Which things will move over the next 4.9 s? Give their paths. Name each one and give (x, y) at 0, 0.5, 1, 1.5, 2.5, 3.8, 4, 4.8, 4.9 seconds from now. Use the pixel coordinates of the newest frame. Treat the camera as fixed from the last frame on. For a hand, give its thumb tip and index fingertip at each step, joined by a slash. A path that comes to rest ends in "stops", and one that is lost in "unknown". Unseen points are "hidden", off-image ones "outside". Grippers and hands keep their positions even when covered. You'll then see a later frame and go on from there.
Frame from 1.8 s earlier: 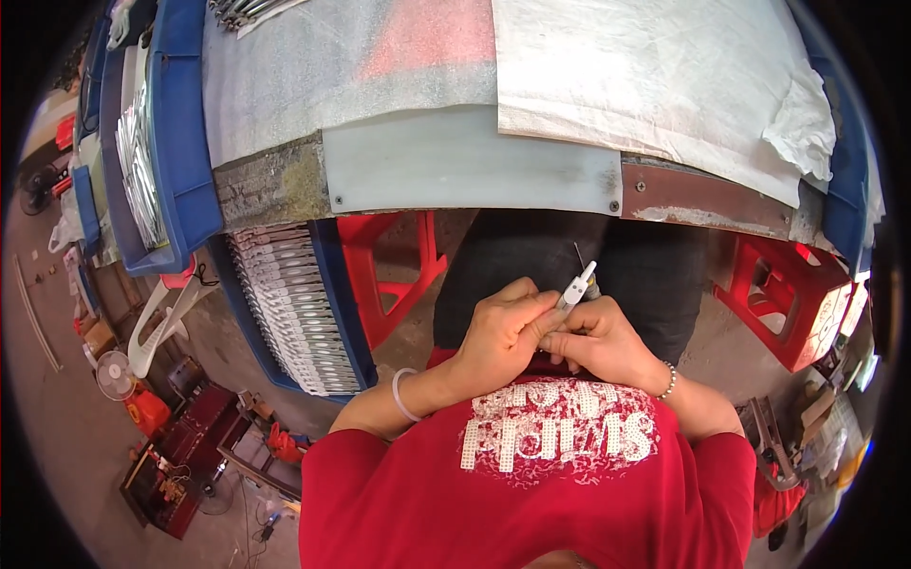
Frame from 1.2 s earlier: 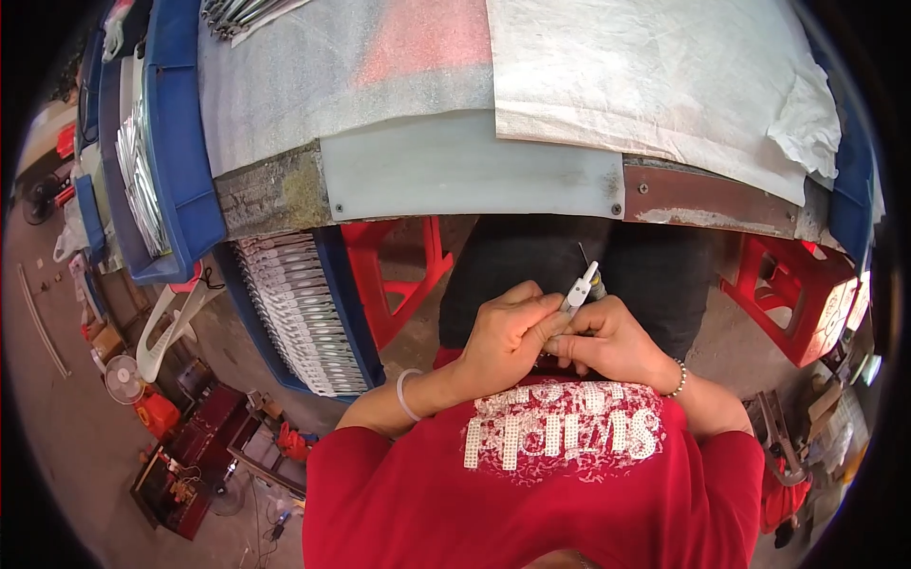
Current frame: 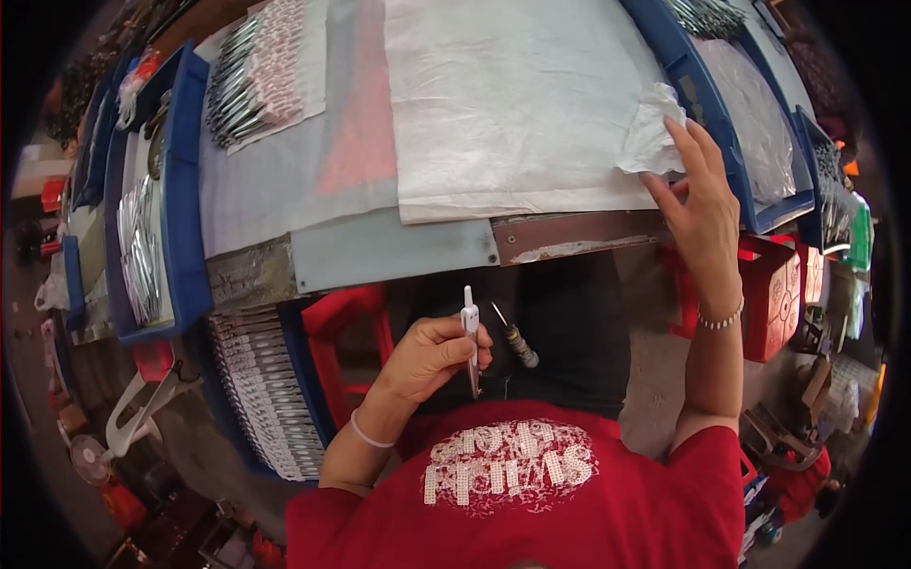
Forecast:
silver drafting compass: (471, 341) (483, 356) hidden hidden hidden (291, 399) (289, 419) (301, 421) (297, 420)
crumpled white tissue: (652, 134) (490, 296) (464, 373) (468, 372) (491, 390) (665, 119) stops
left hand: (470, 343)/(482, 344) (480, 369)/(479, 344) (476, 391)/(484, 378) (466, 380)/(464, 365) (455, 408)/(478, 402) (288, 409)/(290, 384) (292, 456)/(284, 440) (329, 461)/(307, 451) (333, 457)/(309, 447)
right hand: (670, 178)/(674, 157) (529, 328)/(511, 313) (498, 363)/(488, 354) (492, 360)/(486, 354) (492, 391)/(474, 382) (305, 408)/(293, 396) (296, 423)/(284, 413) (306, 426)/(306, 420) (304, 424)/(301, 417)

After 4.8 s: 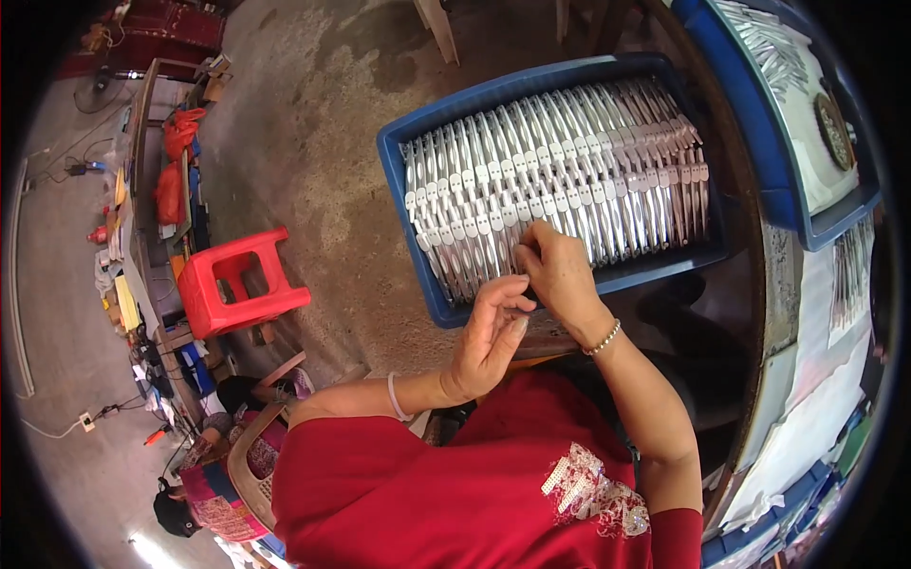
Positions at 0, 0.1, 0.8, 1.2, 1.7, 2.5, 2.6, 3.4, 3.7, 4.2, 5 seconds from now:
small screwdriver: hidden hidden (638, 440) (648, 442) (655, 460) (656, 475) (654, 475) (647, 458) (654, 444) (658, 443) (663, 459)
left hand: (521, 324)/(525, 285) (535, 333)/(543, 295) (754, 405)/(770, 408) (855, 257)/(862, 261) unknown
right hand: (524, 246)/(533, 244) (534, 248)/(543, 243) (644, 440)/(666, 442) (651, 443)/(673, 444) (666, 459)/(675, 449) (649, 498)/(678, 482) (649, 498)/(677, 481) (658, 471)/(654, 463) (645, 477)/(664, 456) (654, 473)/(669, 450) (656, 484)/(678, 470)

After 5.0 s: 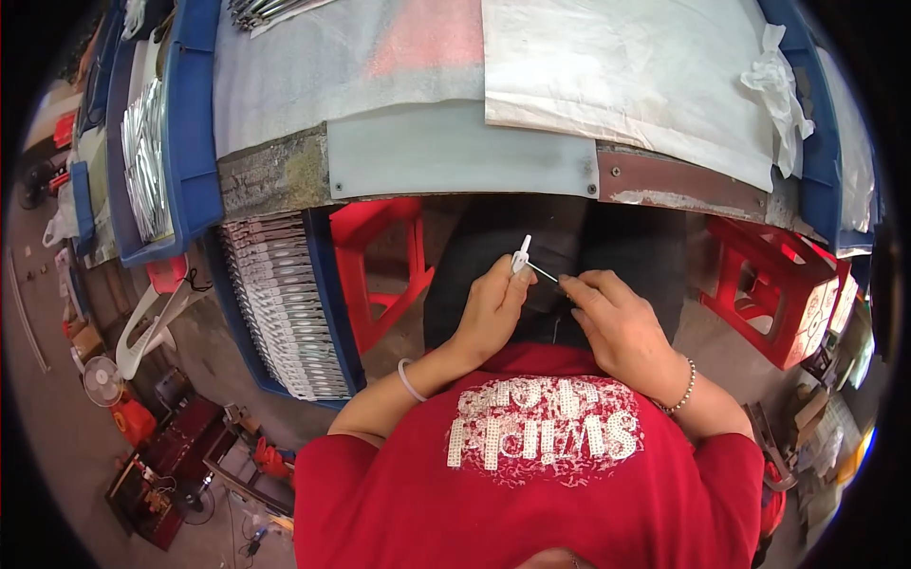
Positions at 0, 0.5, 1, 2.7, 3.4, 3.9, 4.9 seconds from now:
small screwdriver: (561, 283) (552, 277) (571, 285) (553, 276) (558, 283) (573, 281) (551, 268)
left hand: (527, 269)/(528, 283) (529, 272)/(519, 276) (527, 269)/(517, 275) (528, 270)/(519, 275) (524, 271)/(523, 281) (524, 272)/(514, 275) (526, 265)/(518, 267)
right hand: (582, 314)/(571, 280) (570, 305)/(556, 276) (568, 302)/(548, 268) (574, 309)/(550, 272) (583, 321)/(566, 286) (565, 295)/(560, 265) (565, 291)/(551, 255)

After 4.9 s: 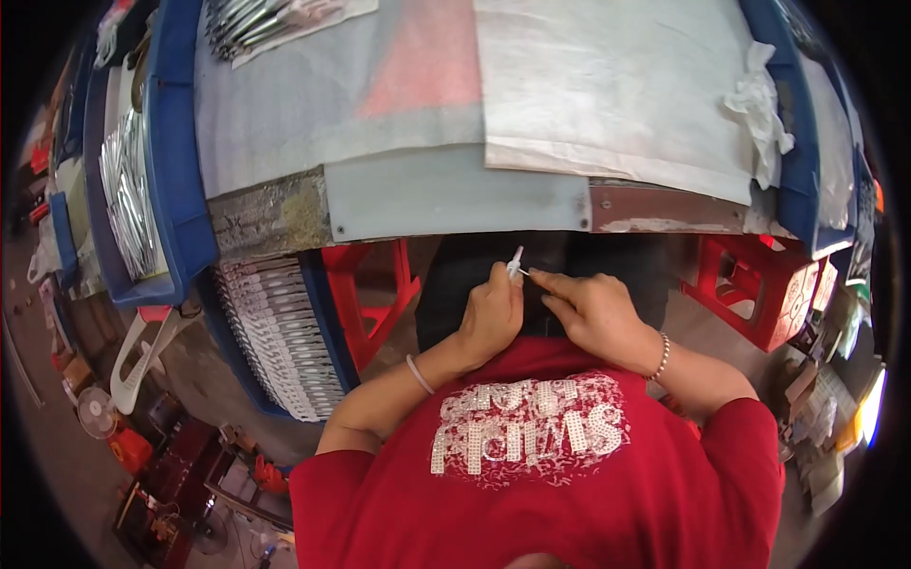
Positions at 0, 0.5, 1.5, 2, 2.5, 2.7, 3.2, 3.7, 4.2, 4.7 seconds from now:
silver drafting compass: (511, 272) (521, 292) (542, 306) (534, 308) (528, 308) (530, 301) (517, 289) (518, 303) (519, 315) (520, 327)
small screwdriver: (541, 280) (567, 284) (575, 295) (575, 295) (575, 295) (575, 295) (575, 295) hidden hidden hidden
crumpled white tissue: (760, 112) (760, 112) (760, 112) (760, 112) (760, 112) (760, 112) (760, 112) (536, 296) (526, 306) (536, 294)
left hand: (517, 279)/(509, 281) (533, 301)/(545, 279) unknown
right hand: (556, 304)/(541, 270) (559, 329)/(555, 310) (525, 339)/(536, 351) (522, 339)/(533, 350) (516, 340)/(527, 351) (520, 322)/(522, 336) (773, 188)/(788, 152) (585, 321)/(569, 304) (560, 341)/(552, 333) (557, 325)/(551, 318)

